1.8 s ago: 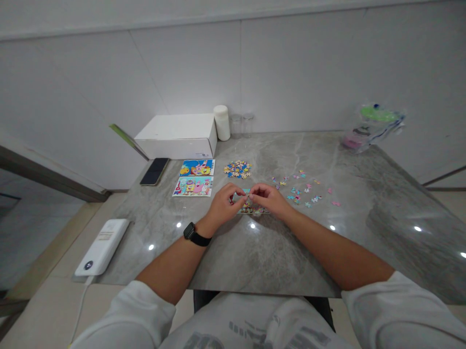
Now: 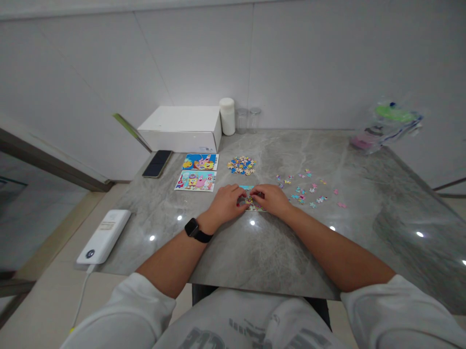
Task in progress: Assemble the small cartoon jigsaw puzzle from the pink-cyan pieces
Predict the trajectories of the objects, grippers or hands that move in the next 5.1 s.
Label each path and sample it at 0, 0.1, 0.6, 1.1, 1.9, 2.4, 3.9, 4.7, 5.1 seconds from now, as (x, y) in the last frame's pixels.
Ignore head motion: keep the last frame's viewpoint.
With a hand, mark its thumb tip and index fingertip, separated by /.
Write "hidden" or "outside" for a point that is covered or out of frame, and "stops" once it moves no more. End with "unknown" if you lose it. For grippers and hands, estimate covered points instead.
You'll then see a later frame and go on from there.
right hand: (253, 197)/(250, 197) (253, 197)/(250, 198) (253, 198)/(249, 197) (255, 194)/(251, 193) (256, 193)/(250, 191) (254, 195)/(252, 195) (253, 196)/(253, 197) (253, 195)/(251, 195) (268, 177)/(267, 178)

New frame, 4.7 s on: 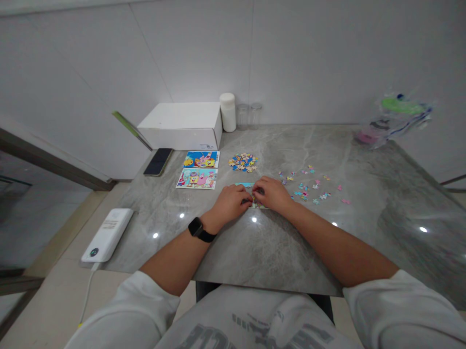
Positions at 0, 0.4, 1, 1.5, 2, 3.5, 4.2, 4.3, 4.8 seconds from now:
left hand: (250, 204)/(251, 203) (250, 203)/(250, 202) (249, 197)/(250, 199) (250, 191)/(249, 194) (246, 187)/(248, 186) (247, 188)/(249, 184) (234, 177)/(238, 177) stops
right hand: (255, 192)/(253, 192) (271, 174)/(269, 175) (319, 176)/(318, 177) (330, 188)/(327, 189) (343, 191)/(335, 189) (319, 185)/(316, 184) (294, 181)/(294, 180) stops

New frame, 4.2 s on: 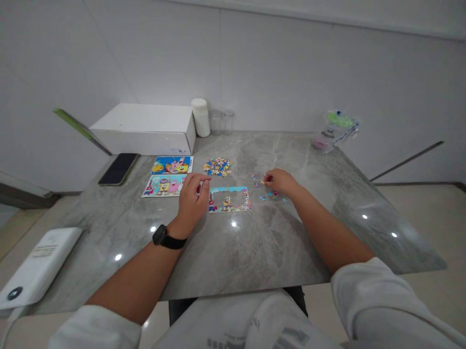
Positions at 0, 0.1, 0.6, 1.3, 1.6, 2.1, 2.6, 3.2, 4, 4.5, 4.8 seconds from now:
yellow patterned jigsaw piece: (263, 181) (262, 181) (263, 183) (241, 183) (228, 193) (228, 193) (229, 192) (230, 195) stops
left hand: (207, 181)/(211, 182) (207, 181)/(211, 181) (207, 182)/(212, 181) (217, 187)/(218, 188) (225, 194)/(224, 195) (224, 193)/(223, 196) (223, 193)/(223, 195) (224, 200)/(226, 199) (225, 205)/(229, 203) stops
right hand: (266, 183)/(265, 183) (267, 183)/(265, 182) (267, 186)/(265, 185) (242, 184)/(242, 183) (230, 197)/(231, 192) (227, 192)/(227, 187) (229, 192)/(231, 188) (233, 195)/(232, 194) (233, 195)/(230, 196) (233, 197)/(231, 195) (233, 200)/(231, 197)

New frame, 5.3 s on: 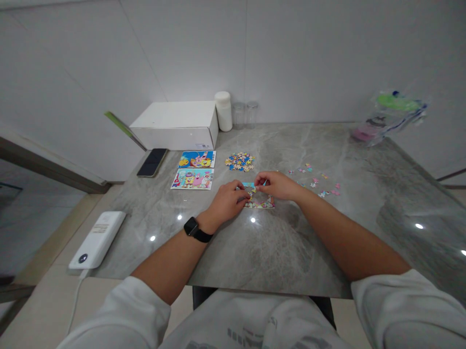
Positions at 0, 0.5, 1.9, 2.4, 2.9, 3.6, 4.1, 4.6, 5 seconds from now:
left hand: (246, 200)/(250, 198) (239, 185)/(241, 185) (244, 191)/(243, 192) (243, 194)/(245, 192) (245, 195)/(245, 193) (244, 196)/(245, 194) (245, 196)/(245, 194) (244, 190)/(246, 190) (234, 182)/(238, 181)
right hand: (257, 188)/(255, 188) (253, 188)/(253, 185) (251, 201)/(251, 198) (251, 201)/(251, 198) (250, 200)/(252, 198) (251, 200)/(252, 198) (252, 200)/(252, 198) (264, 179)/(263, 179) (291, 162)/(291, 163)

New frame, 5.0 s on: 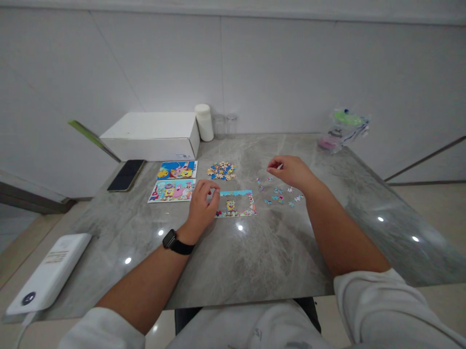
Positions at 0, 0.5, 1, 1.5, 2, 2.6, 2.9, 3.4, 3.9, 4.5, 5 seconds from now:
purple and pink jigsaw piece: (261, 187) (261, 187) (261, 185) (249, 181) (234, 185) (228, 196) stops
left hand: (216, 191)/(219, 191) (209, 194)/(216, 188) (210, 194)/(216, 189) (215, 194)/(218, 192) (219, 194)/(222, 191) (225, 202)/(223, 199) (226, 206)/(224, 203) (227, 206)/(225, 199) (227, 206)/(226, 201) (222, 200)/(226, 197) (223, 198)/(226, 195)
right hand: (269, 170)/(268, 171) (263, 189)/(259, 186) (265, 191)/(261, 189) (250, 182)/(249, 182) (236, 186)/(235, 186) (232, 196)/(229, 196) (231, 197)/(228, 198) (230, 197)/(228, 197) (231, 197)/(228, 192) (255, 169)/(251, 166) (275, 154)/(271, 151)

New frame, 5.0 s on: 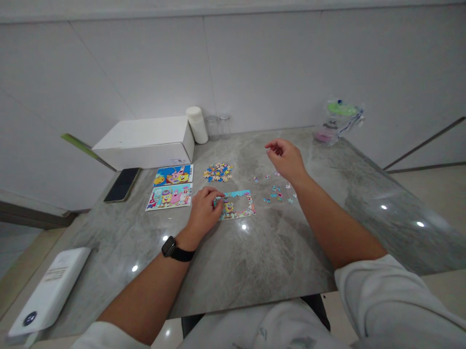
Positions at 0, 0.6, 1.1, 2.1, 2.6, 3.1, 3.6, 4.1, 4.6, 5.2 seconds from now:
purple and cyan jigsaw piece: (256, 178) (256, 177) (258, 182) (250, 184) (230, 196) stops
left hand: (221, 200)/(224, 197) (217, 198)/(222, 192) (219, 196)/(219, 189) (222, 198)/(221, 191) (227, 200)/(227, 201) (226, 199)/(227, 202) (229, 209)/(226, 200) stops
right hand: (269, 151)/(265, 149) (261, 174)/(254, 174) (260, 183)/(258, 181) (251, 185)/(250, 184) (229, 198)/(233, 194) (228, 198)/(229, 195) (234, 196)/(231, 195) stops

